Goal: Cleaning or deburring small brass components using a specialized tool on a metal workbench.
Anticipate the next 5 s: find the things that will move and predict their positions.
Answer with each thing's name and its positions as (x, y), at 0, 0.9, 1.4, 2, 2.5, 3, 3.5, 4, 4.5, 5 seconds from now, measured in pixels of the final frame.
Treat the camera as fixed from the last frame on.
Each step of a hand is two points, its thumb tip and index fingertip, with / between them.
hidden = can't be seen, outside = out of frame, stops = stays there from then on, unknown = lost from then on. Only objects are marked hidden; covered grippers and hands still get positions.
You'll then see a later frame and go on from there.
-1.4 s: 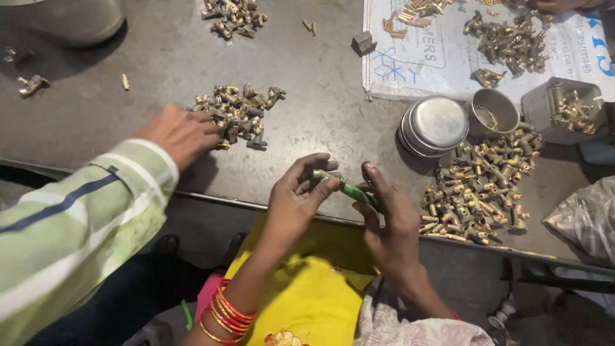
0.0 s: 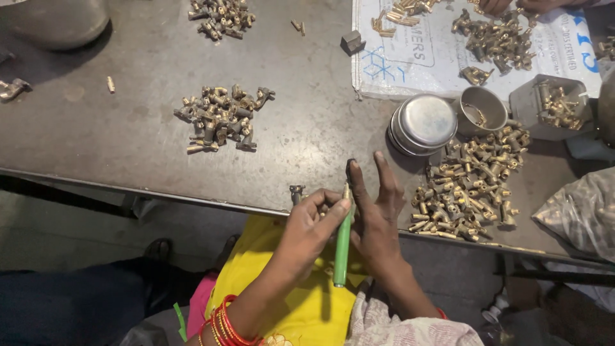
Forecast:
green-handled deburring tool: (342, 240) (336, 246) (339, 249) (340, 207) (337, 203) (347, 206) (347, 209) (348, 210) (352, 200) (351, 211)
brass elbow fitting: hidden hidden hidden (305, 185) (310, 184) (325, 175) (326, 179) (300, 158) (309, 165) (331, 185)
left hand: (345, 204)/(349, 204) (342, 207)/(351, 211) (348, 211)/(353, 212) (303, 158)/(313, 159) (303, 157)/(315, 155) (318, 166)/(332, 151) (322, 178)/(329, 160) (294, 159)/(296, 138) (305, 166)/(307, 144) (323, 178)/(330, 167)
right hand: (340, 211)/(354, 164) (330, 212)/(366, 150) (357, 191)/(356, 144) (351, 216)/(368, 172) (343, 215)/(370, 167) (356, 207)/(362, 168) (362, 207)/(345, 189) (358, 213)/(373, 170) (358, 212)/(382, 163) (361, 213)/(365, 173)

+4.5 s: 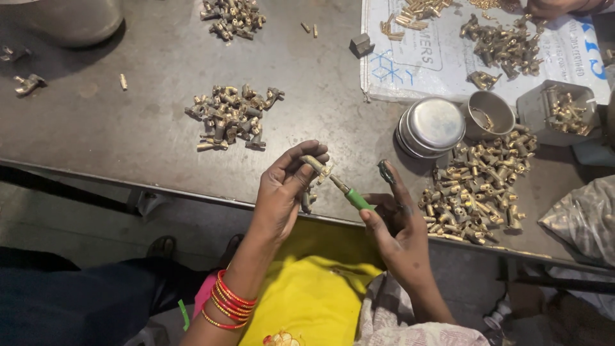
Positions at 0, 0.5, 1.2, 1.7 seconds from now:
green-handled deburring tool: (358, 201) (357, 212) (394, 173) (350, 196)
brass elbow fitting: (316, 165) (338, 185) (269, 162) (287, 147)
left hand: (312, 166)/(314, 144) (330, 178)/(337, 167) (279, 160)/(275, 142) (284, 142)/(276, 137)
right hand: (364, 212)/(389, 165) (367, 213)/(372, 173) (406, 183)/(431, 146) (358, 206)/(376, 166)

